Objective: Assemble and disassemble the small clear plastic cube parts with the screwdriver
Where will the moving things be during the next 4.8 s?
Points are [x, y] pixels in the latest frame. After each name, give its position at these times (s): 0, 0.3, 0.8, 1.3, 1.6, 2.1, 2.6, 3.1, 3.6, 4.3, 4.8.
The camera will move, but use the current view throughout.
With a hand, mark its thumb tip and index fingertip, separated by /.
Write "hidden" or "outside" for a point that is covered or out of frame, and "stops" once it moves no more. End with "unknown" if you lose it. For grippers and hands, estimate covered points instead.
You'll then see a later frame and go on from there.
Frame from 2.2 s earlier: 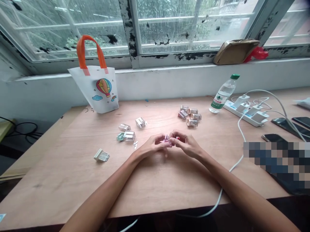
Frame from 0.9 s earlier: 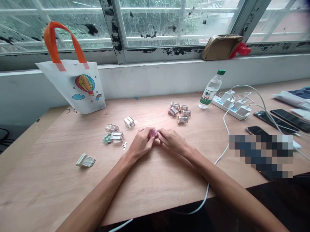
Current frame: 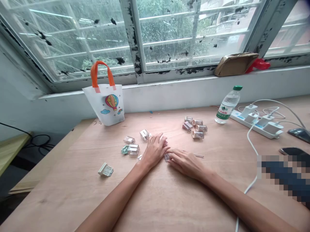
pink plastic sharpener lid: [163, 147] [161, 148] [164, 131] hidden hidden hidden hidden hidden hidden hidden hidden
small clear sharpener blade holder: [167, 157] [167, 157] [167, 157] [167, 157] [167, 157] [167, 157] [167, 151] [168, 145] [168, 146] [165, 144] [168, 145]
clear plastic cube container: [145, 135] [145, 135] [140, 129] [139, 130] [141, 131] [141, 135] stops
small metal sharpener blade: hidden hidden [149, 136] [149, 136] [150, 136] [159, 135] [166, 138] [174, 142] [176, 143] [172, 144] [171, 147]
left hand: [169, 148]/[168, 140] [153, 134]/[150, 127] [142, 133]/[142, 126] [137, 135]/[141, 131] [137, 135]/[142, 128] [156, 139]/[161, 137] [171, 158]/[171, 152] [175, 150]/[174, 143] [168, 144]/[171, 146] [163, 142]/[166, 141] [166, 144]/[170, 141]
right hand: [170, 161]/[167, 161] [163, 151]/[161, 142] [158, 131]/[158, 125] [150, 134]/[149, 135] [150, 137]/[149, 136] [161, 143]/[159, 142] [173, 146]/[171, 146] [176, 142]/[176, 141] [177, 141]/[177, 141] [175, 147]/[175, 145] [174, 147]/[173, 137]

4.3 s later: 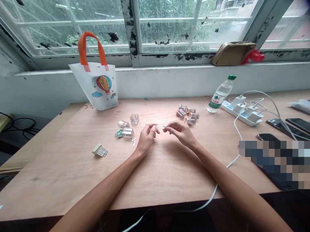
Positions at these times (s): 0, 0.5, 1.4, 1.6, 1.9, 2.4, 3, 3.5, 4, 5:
small clear sharpener blade holder: [158, 129] [161, 129] [164, 130] [162, 129] [152, 124] [154, 125] [155, 124] [155, 125] [155, 125] [162, 130]
small metal sharpener blade: [164, 128] [164, 130] [160, 140] [159, 142] [160, 143] [159, 143] [159, 140] [161, 137] [161, 136] [162, 132]
left hand: [156, 126]/[159, 126] [159, 128]/[163, 125] [164, 131]/[165, 127] [161, 128]/[162, 125] [151, 123]/[152, 121] [153, 124]/[153, 122] [154, 124]/[154, 122] [154, 124]/[155, 122] [154, 125]/[155, 122] [161, 131]/[164, 126]
right hand: [167, 129]/[167, 128] [166, 130]/[166, 121] [167, 129]/[166, 122] [167, 130]/[166, 126] [162, 142]/[160, 141] [157, 144]/[163, 141] [159, 142]/[159, 140] [160, 137]/[164, 137] [160, 135]/[163, 136] [164, 131]/[164, 128]

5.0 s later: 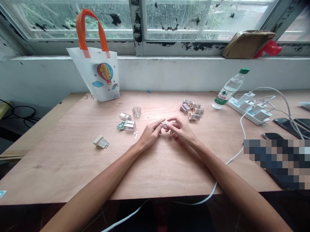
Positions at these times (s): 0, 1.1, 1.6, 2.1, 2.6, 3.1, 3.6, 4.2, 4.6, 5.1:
small metal sharpener blade: [165, 126] [163, 123] [163, 124] [160, 122] [159, 121] [163, 124] hidden hidden hidden hidden
left hand: [164, 125]/[167, 120] [167, 126]/[164, 120] [168, 129]/[167, 122] [165, 127]/[164, 121] [166, 125]/[160, 121] [168, 126]/[163, 126] [169, 129]/[166, 127] stops
right hand: [167, 125]/[167, 122] [160, 125]/[158, 123] [143, 126]/[149, 118] unknown

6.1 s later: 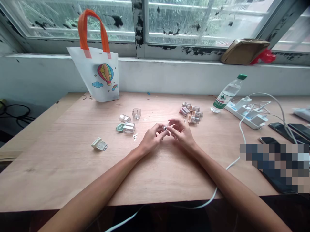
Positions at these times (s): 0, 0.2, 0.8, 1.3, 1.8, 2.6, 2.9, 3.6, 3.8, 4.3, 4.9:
small clear sharpener blade holder: [164, 128] [162, 125] [158, 125] [167, 135] stops
small red and purple screwdriver: [185, 122] [184, 126] [184, 135] [190, 112] [188, 125] [189, 124] [191, 124] [192, 121] [194, 122] [187, 122] [191, 123]
left hand: [169, 132]/[168, 129] [166, 129]/[165, 125] [161, 128]/[162, 122] [169, 140]/[170, 135] stops
right hand: [168, 128]/[169, 122] [171, 122]/[168, 119] [182, 128]/[188, 128] [194, 110]/[193, 111] [183, 122]/[182, 123] [183, 124]/[179, 115] [182, 124]/[179, 113] [181, 123]/[177, 115] [180, 124]/[178, 116] stops

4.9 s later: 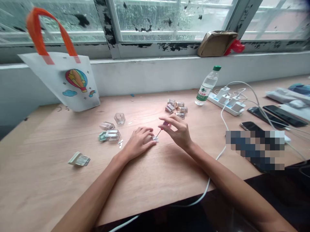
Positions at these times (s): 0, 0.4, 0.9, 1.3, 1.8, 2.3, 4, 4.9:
small red and purple screwdriver: [163, 128] [162, 126] [164, 125] [166, 125] [163, 128] [179, 114] [178, 124] [176, 122]
left hand: [157, 142]/[156, 138] [157, 142]/[157, 138] [157, 141]/[156, 136] [157, 142]/[155, 137] [157, 143]/[156, 139] [149, 135]/[148, 128] [126, 160]/[129, 160] [151, 133]/[151, 128]
right hand: [161, 125]/[159, 117] [163, 124]/[156, 114] [162, 123]/[156, 115] [161, 126]/[158, 116] [163, 125]/[159, 116] [177, 116]/[175, 112] [172, 115]/[172, 116] [157, 127]/[161, 133]

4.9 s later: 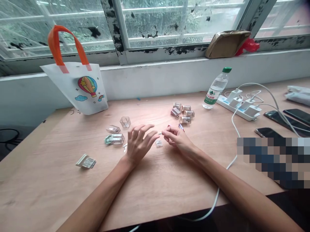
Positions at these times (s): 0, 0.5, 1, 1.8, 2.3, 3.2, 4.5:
pink plastic sharpener lid: [169, 127] [169, 127] [169, 127] [171, 128] [166, 134] [166, 133] [157, 133]
small clear sharpener blade holder: [159, 143] [159, 143] [158, 137] [160, 134] [158, 132] [160, 129] [161, 130]
left hand: [155, 137]/[156, 132] [163, 145]/[158, 137] [162, 140]/[157, 134] [162, 138]/[160, 132] [162, 137]/[160, 129] [160, 132]/[164, 127] [160, 124]/[157, 132]
right hand: [162, 132]/[166, 137] [163, 131]/[169, 138] [159, 136]/[164, 140] [172, 130]/[170, 127] [171, 133]/[165, 126] [164, 133]/[160, 126] [165, 134]/[163, 127]

